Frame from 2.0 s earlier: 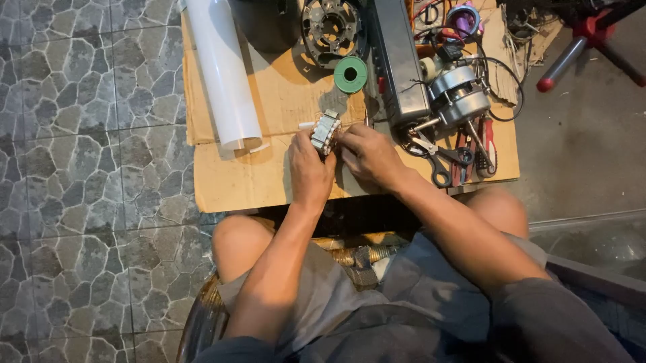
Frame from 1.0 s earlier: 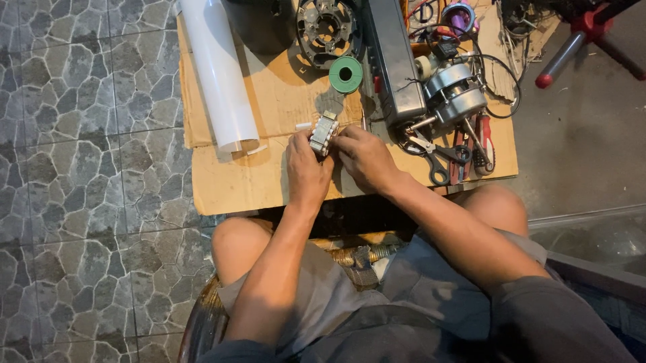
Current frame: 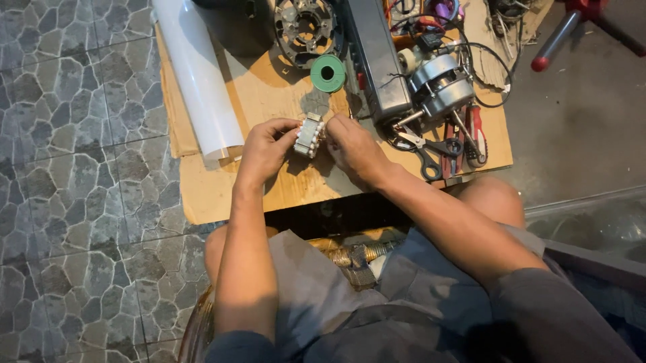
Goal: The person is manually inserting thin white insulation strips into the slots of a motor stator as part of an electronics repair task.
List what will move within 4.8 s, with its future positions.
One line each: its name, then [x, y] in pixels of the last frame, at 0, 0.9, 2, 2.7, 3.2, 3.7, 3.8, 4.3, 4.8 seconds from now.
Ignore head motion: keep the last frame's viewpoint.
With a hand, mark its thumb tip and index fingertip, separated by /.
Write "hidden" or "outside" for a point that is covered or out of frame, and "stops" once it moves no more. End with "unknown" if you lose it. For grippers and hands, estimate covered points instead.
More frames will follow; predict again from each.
grey motor stator with copper windings: [309, 136] [308, 136] [308, 136] [307, 149] [308, 143] [308, 138] stops
thin white insulation strip: [290, 128] [290, 128] [290, 128] hidden hidden [340, 122] hidden hidden hidden
left hand: [299, 132]/[304, 126] [299, 144]/[306, 138] [292, 142]/[295, 140] stops
right hand: [329, 141]/[333, 140] [338, 153]/[329, 150] [332, 151]/[327, 147] [286, 117]/[286, 120] [278, 110]/[280, 110] [344, 134]/[352, 134] [336, 143]/[347, 142] [333, 142]/[340, 142] [332, 138]/[329, 137]

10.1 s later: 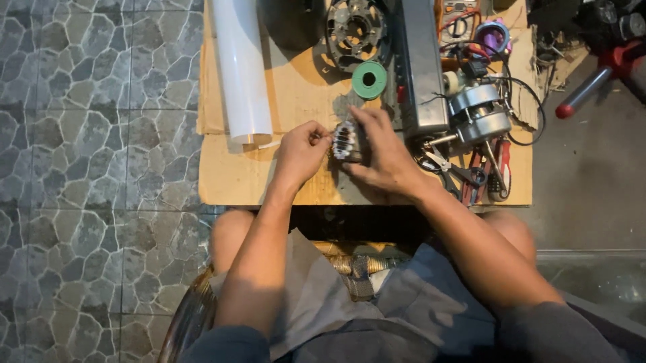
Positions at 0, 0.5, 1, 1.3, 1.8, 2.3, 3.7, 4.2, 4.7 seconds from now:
slim dark-handled metal tool: [382, 186] [382, 186] [382, 186] [382, 186] [382, 186] [382, 186] [382, 186] [382, 186] [377, 173]
left hand: [328, 141]/[329, 140] [329, 136]/[330, 138] [331, 141]/[330, 141] [330, 140]/[333, 133] [331, 139]/[337, 132] [328, 138]/[338, 129] [327, 145]/[334, 134] [327, 146]/[330, 140] [326, 146]/[332, 141]
right hand: [345, 168]/[351, 109] [351, 167]/[354, 112] [353, 167]/[355, 111] [351, 166]/[355, 112] [350, 167]/[354, 112] [351, 163]/[359, 109] [346, 120]/[349, 113] [362, 120]/[355, 103] [386, 162]/[388, 147]

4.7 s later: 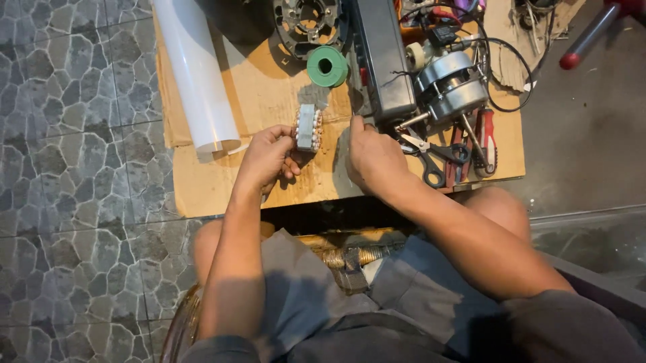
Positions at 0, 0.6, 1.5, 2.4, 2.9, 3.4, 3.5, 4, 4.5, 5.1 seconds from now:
slim dark-handled metal tool: [350, 164] [342, 151] hidden hidden hidden hidden hidden hidden hidden hidden
right hand: [360, 151]/[361, 135] [346, 168]/[350, 154] [346, 148]/[330, 136] [345, 148]/[330, 137] [343, 145]/[327, 137] [344, 146]/[328, 137] [342, 147]/[326, 140] [344, 146]/[329, 138] [342, 147]/[330, 143] [340, 149]/[334, 143]

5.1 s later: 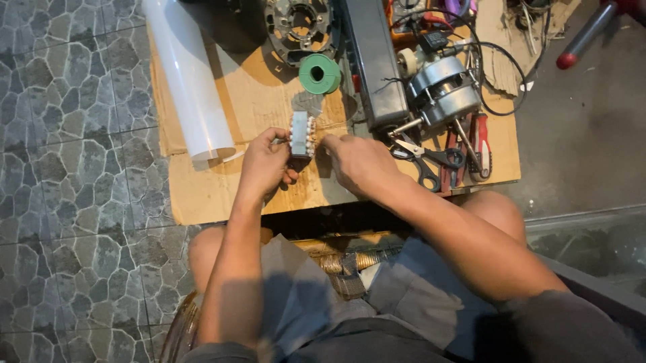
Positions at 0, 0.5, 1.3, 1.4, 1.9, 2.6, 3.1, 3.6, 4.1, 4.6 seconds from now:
grey motor stator with copper windings: [301, 135] [305, 137] [308, 136] [308, 136] [300, 139] [304, 137] [310, 133] [314, 131] stops
slim dark-handled metal tool: hidden [331, 124] [320, 185] [320, 185] [320, 185] [320, 185] hidden hidden hidden hidden
right hand: [336, 155]/[330, 149] [336, 148]/[337, 139] [307, 159]/[315, 114] [310, 159]/[317, 112] [306, 160]/[312, 115] [304, 160]/[312, 114] [325, 144]/[320, 132] [335, 136]/[328, 131] [329, 139]/[334, 149] [335, 144]/[339, 150]

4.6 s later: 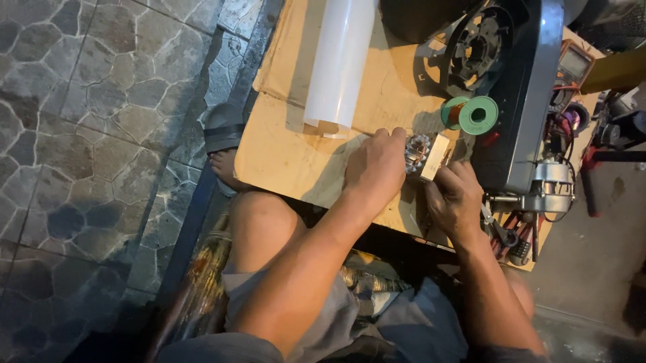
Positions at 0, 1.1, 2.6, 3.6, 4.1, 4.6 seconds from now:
grey motor stator with copper windings: [427, 156] [404, 143] [406, 146] [429, 154] [420, 149] [416, 149]
left hand: [392, 162]/[398, 147] [382, 152]/[392, 148] [424, 128]/[423, 129] [430, 160]/[418, 152] [424, 173]/[404, 165] [420, 170]/[396, 168]
right hand: [429, 176]/[431, 184] [426, 172]/[416, 164] [420, 178]/[420, 176] [436, 166]/[438, 166] [428, 163]/[428, 168] [424, 162]/[426, 168]

